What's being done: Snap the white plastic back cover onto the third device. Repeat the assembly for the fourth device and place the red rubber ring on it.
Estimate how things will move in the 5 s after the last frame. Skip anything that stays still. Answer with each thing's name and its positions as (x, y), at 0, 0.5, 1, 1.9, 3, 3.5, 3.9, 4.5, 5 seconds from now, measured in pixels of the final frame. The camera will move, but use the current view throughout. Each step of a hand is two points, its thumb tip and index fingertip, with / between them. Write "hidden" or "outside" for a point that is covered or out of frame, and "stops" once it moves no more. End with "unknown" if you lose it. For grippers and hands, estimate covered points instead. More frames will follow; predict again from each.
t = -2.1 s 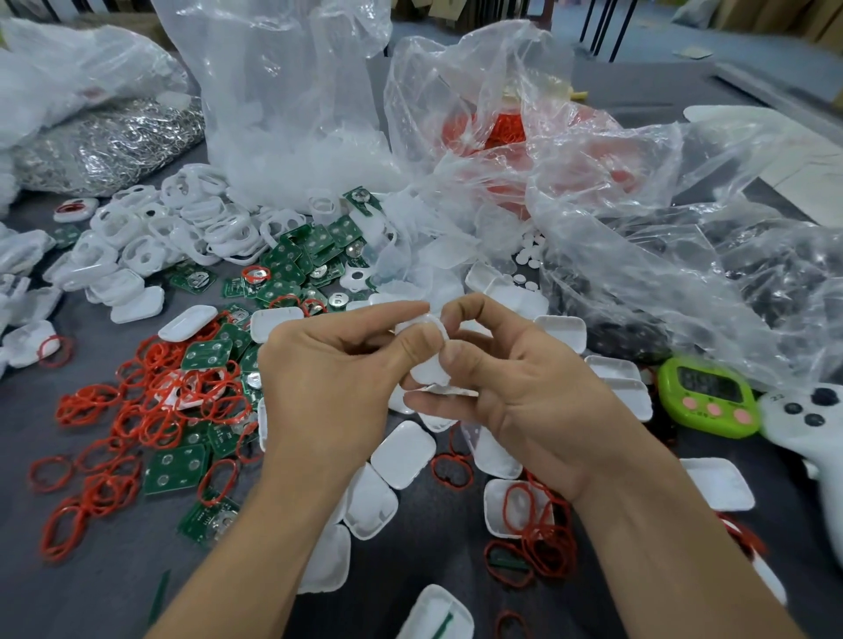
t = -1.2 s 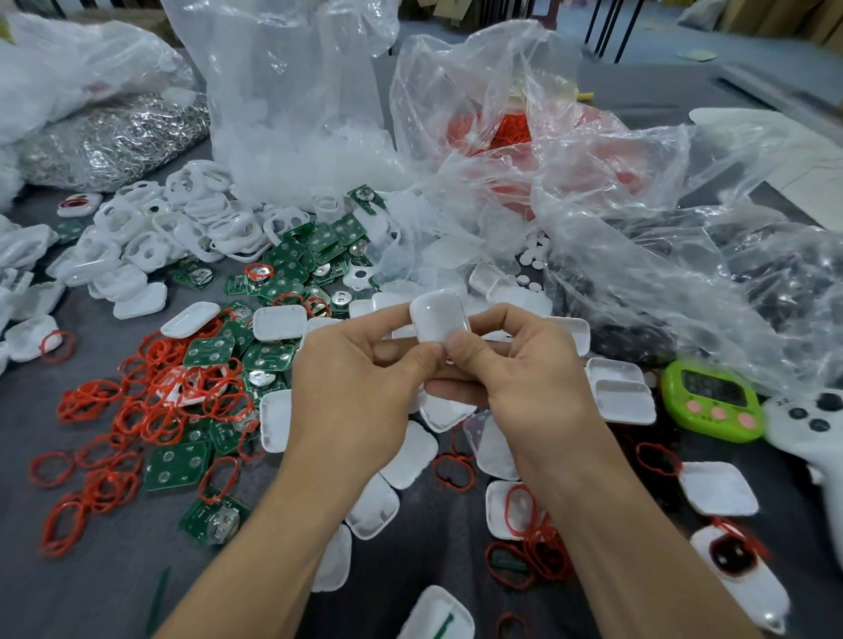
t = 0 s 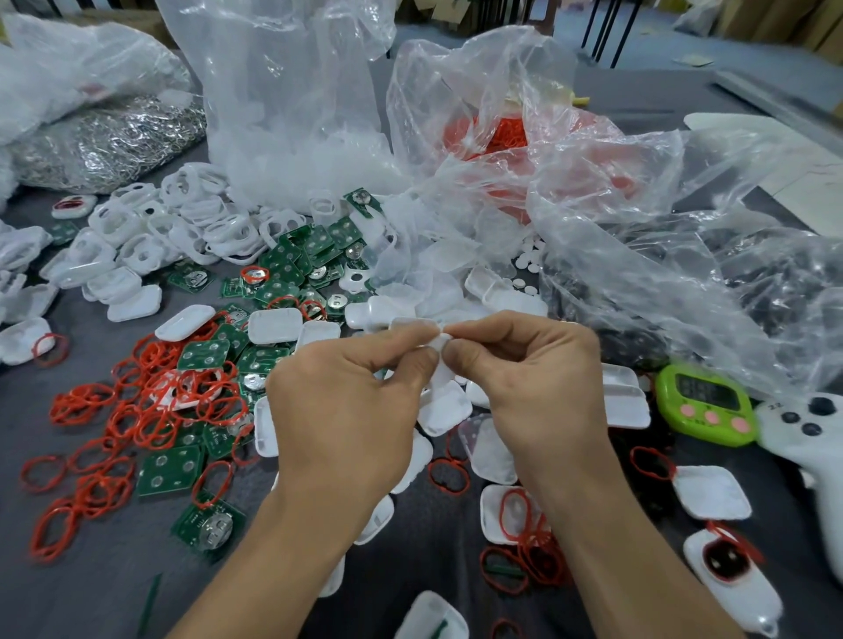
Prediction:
white device with red-rimmed black face: (437, 353) (447, 339) (445, 346) (449, 349) (445, 350) (446, 339) (454, 335) (693, 559) (699, 556)
left hand: (436, 342)/(442, 302) (445, 340)/(420, 268) (431, 344)/(414, 285) (443, 343)/(454, 321) (440, 349)/(444, 326) (432, 338)/(434, 326) (444, 331)/(438, 325) (569, 464)/(584, 446) (474, 409)/(473, 385)
right hand: (442, 347)/(444, 335) (442, 342)/(442, 275) (444, 349)/(437, 326) (449, 351)/(438, 329) (448, 342)/(446, 332) (430, 363)/(433, 338) (446, 352)/(464, 326) (739, 592)/(732, 586) (530, 379)/(516, 363)

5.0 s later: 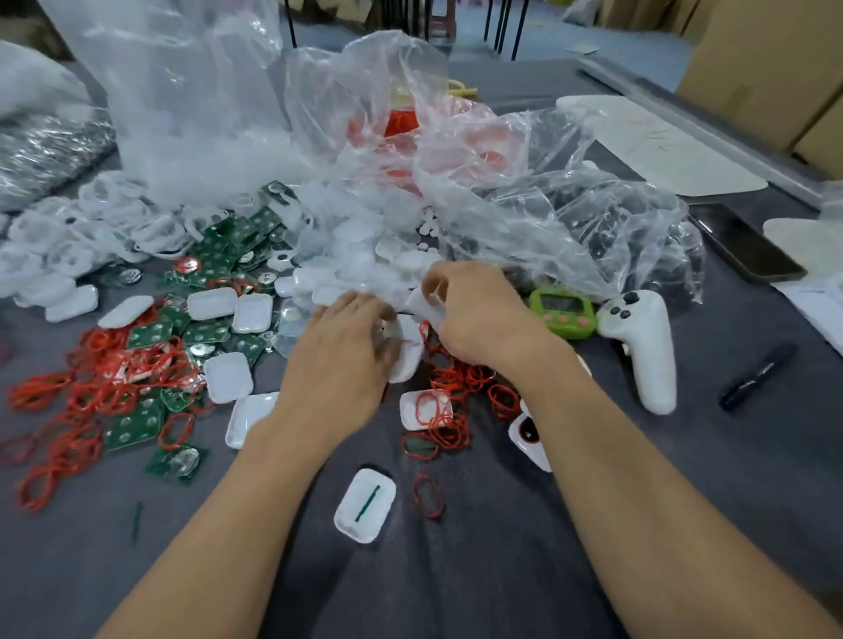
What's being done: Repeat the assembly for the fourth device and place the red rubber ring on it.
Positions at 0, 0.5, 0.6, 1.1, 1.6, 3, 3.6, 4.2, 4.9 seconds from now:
white plastic back cover: hidden (332, 289) (317, 293) (252, 305) (242, 301) hidden hidden hidden hidden
white front shell with two holes: hidden hidden hidden hidden hidden hidden (339, 224) (330, 299) (347, 306)
left hand: (391, 341)/(390, 324) (313, 302)/(283, 210) (305, 292)/(279, 220) (198, 291)/(167, 215) (184, 301)/(120, 235) (263, 228)/(239, 206) (322, 226)/(334, 246) (328, 299)/(331, 281) (356, 317)/(356, 290)
right hand: (433, 312)/(421, 302) (376, 297)/(346, 268) (346, 298)/(328, 276) (384, 261)/(391, 233) (291, 290)/(274, 288) (305, 276)/(284, 268) (342, 256)/(342, 233) (383, 268)/(378, 271) (425, 322)/(399, 324)

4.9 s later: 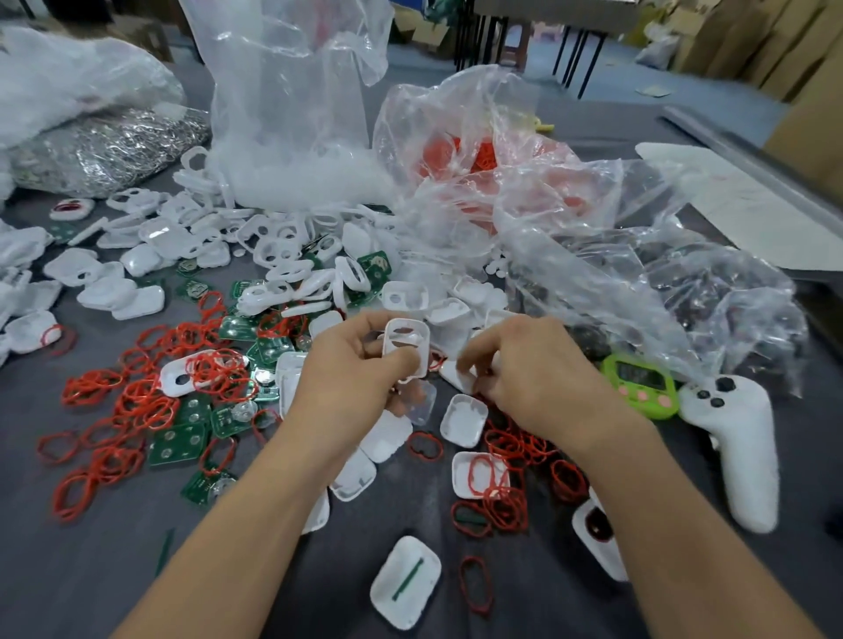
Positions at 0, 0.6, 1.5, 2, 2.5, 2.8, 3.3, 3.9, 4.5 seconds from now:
white front shell with two holes: (406, 348) (408, 342) (414, 350) (407, 337) (415, 345) (418, 344) (422, 363) (433, 347) (427, 346)
red rubber ring: hidden (441, 326) (422, 331) (417, 326) (420, 337) (423, 344) (432, 358) (445, 343) (432, 339)
left hand: (414, 360)/(418, 333) (410, 347)/(426, 321) (428, 349)/(428, 326) (417, 325)/(412, 296) (425, 315)/(430, 291) (418, 324)/(427, 308) (435, 344)/(425, 322) (458, 344)/(451, 287) (424, 333)/(432, 321)
right hand: (484, 375)/(456, 373) (441, 327)/(440, 313) (424, 334)/(425, 329) (419, 353)/(419, 331) (421, 335)/(421, 322) (428, 338)/(418, 325) (437, 354)/(415, 348) (443, 343)/(433, 334) (432, 339)/(438, 331)

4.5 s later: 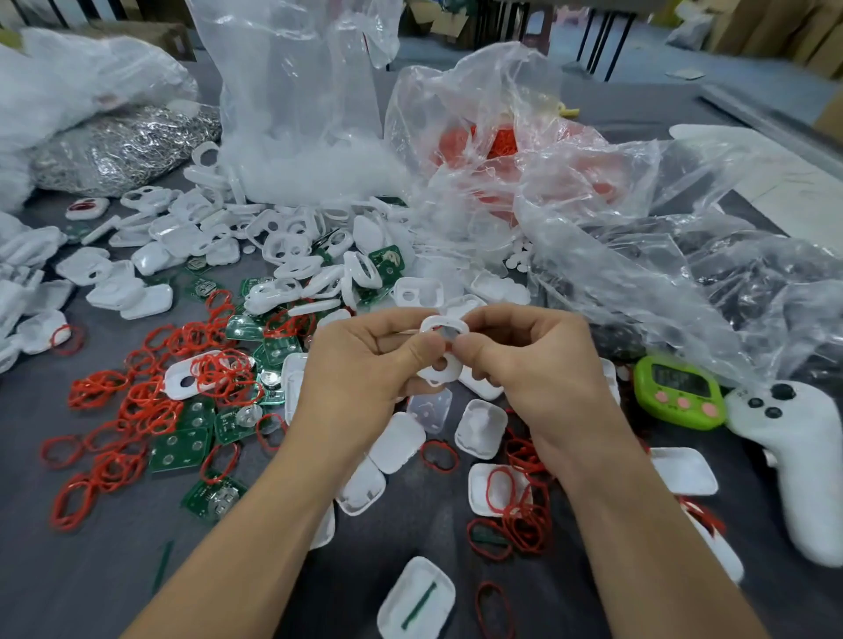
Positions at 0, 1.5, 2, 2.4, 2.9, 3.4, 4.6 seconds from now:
white front shell with two holes: (441, 349) (426, 338) (436, 345) (435, 341) (437, 347) (433, 357) (427, 352)
red rubber ring: (447, 341) (435, 329) (437, 335) (438, 330) (439, 335) (434, 344) (435, 345)
left hand: (438, 334)/(447, 322) (426, 339)/(423, 298) (442, 354)/(431, 312) (441, 343)/(420, 307) (446, 354)/(429, 316) (442, 366)/(443, 322) (432, 354)/(441, 321)
right hand: (447, 341)/(453, 333) (452, 311)/(460, 323) (447, 313)/(457, 337) (452, 313)/(462, 336) (452, 320)/(467, 345) (446, 330)/(457, 353) (435, 340)/(441, 342)

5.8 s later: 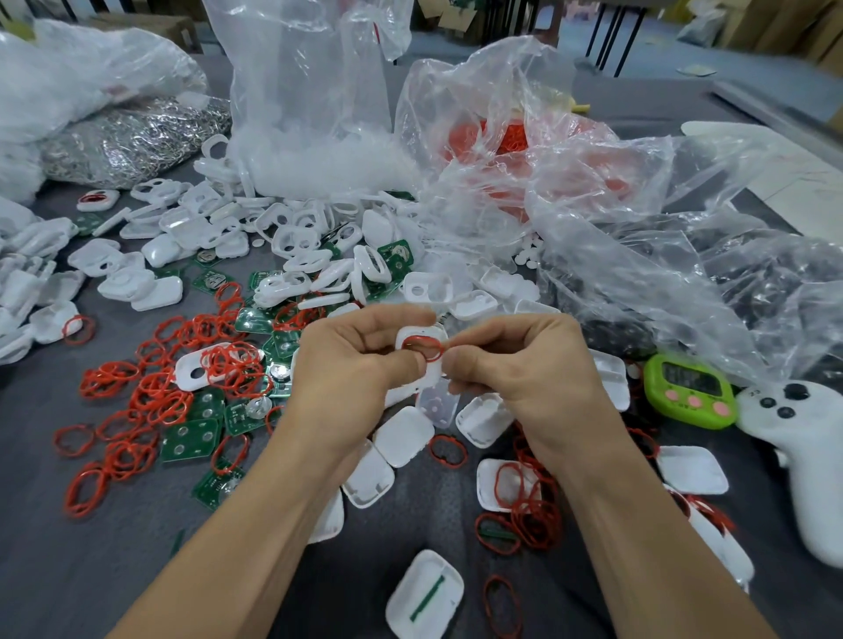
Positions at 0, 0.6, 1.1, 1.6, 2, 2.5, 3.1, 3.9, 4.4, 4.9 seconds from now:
white front shell with two holes: (419, 356) (436, 372) (425, 349) (445, 336) (443, 343) (464, 339) (463, 340) (464, 330) (445, 334) (445, 343)
red rubber ring: (423, 348) (437, 363) (428, 333) (440, 331) (449, 329) (462, 326) (461, 326) (461, 323) (449, 325) (451, 323)
black oval face insert: hidden hidden hidden hidden hidden hidden (534, 256) (461, 323) (449, 324) (451, 322)
left hand: (423, 369)/(440, 326) (439, 398)/(458, 351) (426, 333)/(429, 310) (452, 357)/(466, 304) (472, 360)/(451, 315) (454, 337)/(485, 320) (467, 350)/(481, 306) (489, 371)/(471, 290) (473, 358)/(468, 289) (473, 345)/(468, 304)
right hand: (439, 364)/(443, 354) (446, 384)/(443, 344) (440, 340)/(436, 337) (449, 331)/(444, 331) (529, 288)/(522, 293) (639, 280)/(619, 295) (543, 253)/(542, 242) (455, 316)/(453, 315) (473, 328)/(444, 316) (455, 325)/(449, 301)

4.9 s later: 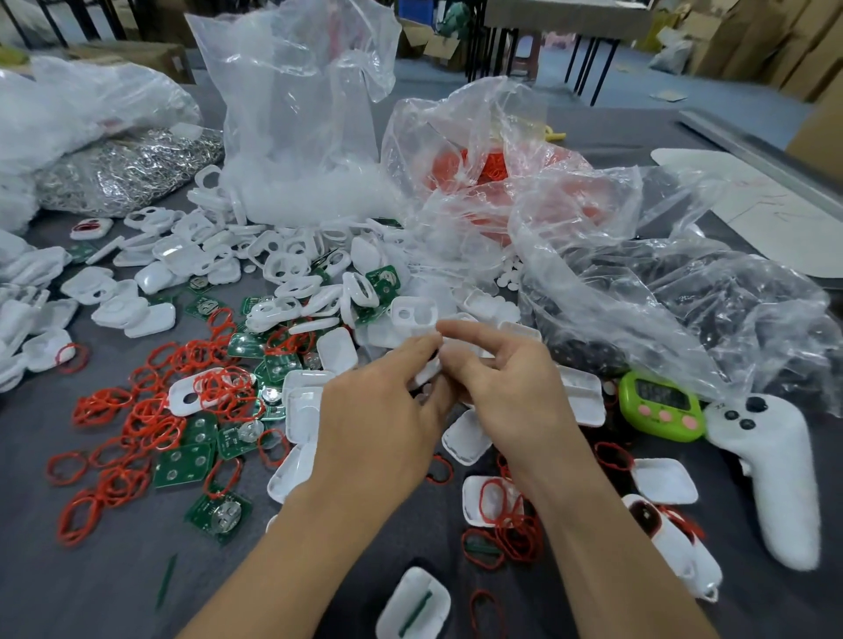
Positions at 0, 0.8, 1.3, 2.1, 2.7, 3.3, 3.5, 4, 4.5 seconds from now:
white front shell with two holes: (431, 365) (439, 353) (433, 364) (428, 368) (410, 367) (352, 344) (352, 340) (390, 350) (394, 356)
red rubber ring: (436, 346) (439, 342) (431, 352) (420, 354) (412, 355) (353, 332) (351, 329) (388, 337) (395, 342)
black oval face insert: (436, 345) (439, 342) (431, 352) (421, 354) (413, 355) (354, 332) (351, 329) (390, 336) (396, 342)
small white round button: hidden hidden hidden hidden (439, 384) (422, 375) (417, 372) (432, 367) (435, 354)
left hand: (456, 366)/(451, 327) (430, 352)/(437, 326) (420, 358)/(431, 339) (414, 340)/(454, 349) (402, 348)/(431, 356) (344, 341)/(364, 355) (345, 338)/(366, 350) (385, 330)/(403, 339) (393, 334)/(402, 343)
right hand: (439, 348)/(434, 324) (442, 335)/(437, 342) (436, 342)/(433, 356) (436, 343)/(423, 356) (437, 341)/(427, 355) (426, 387)/(404, 376) (440, 397)/(406, 385) (439, 365)/(431, 372) (425, 367)/(425, 340)

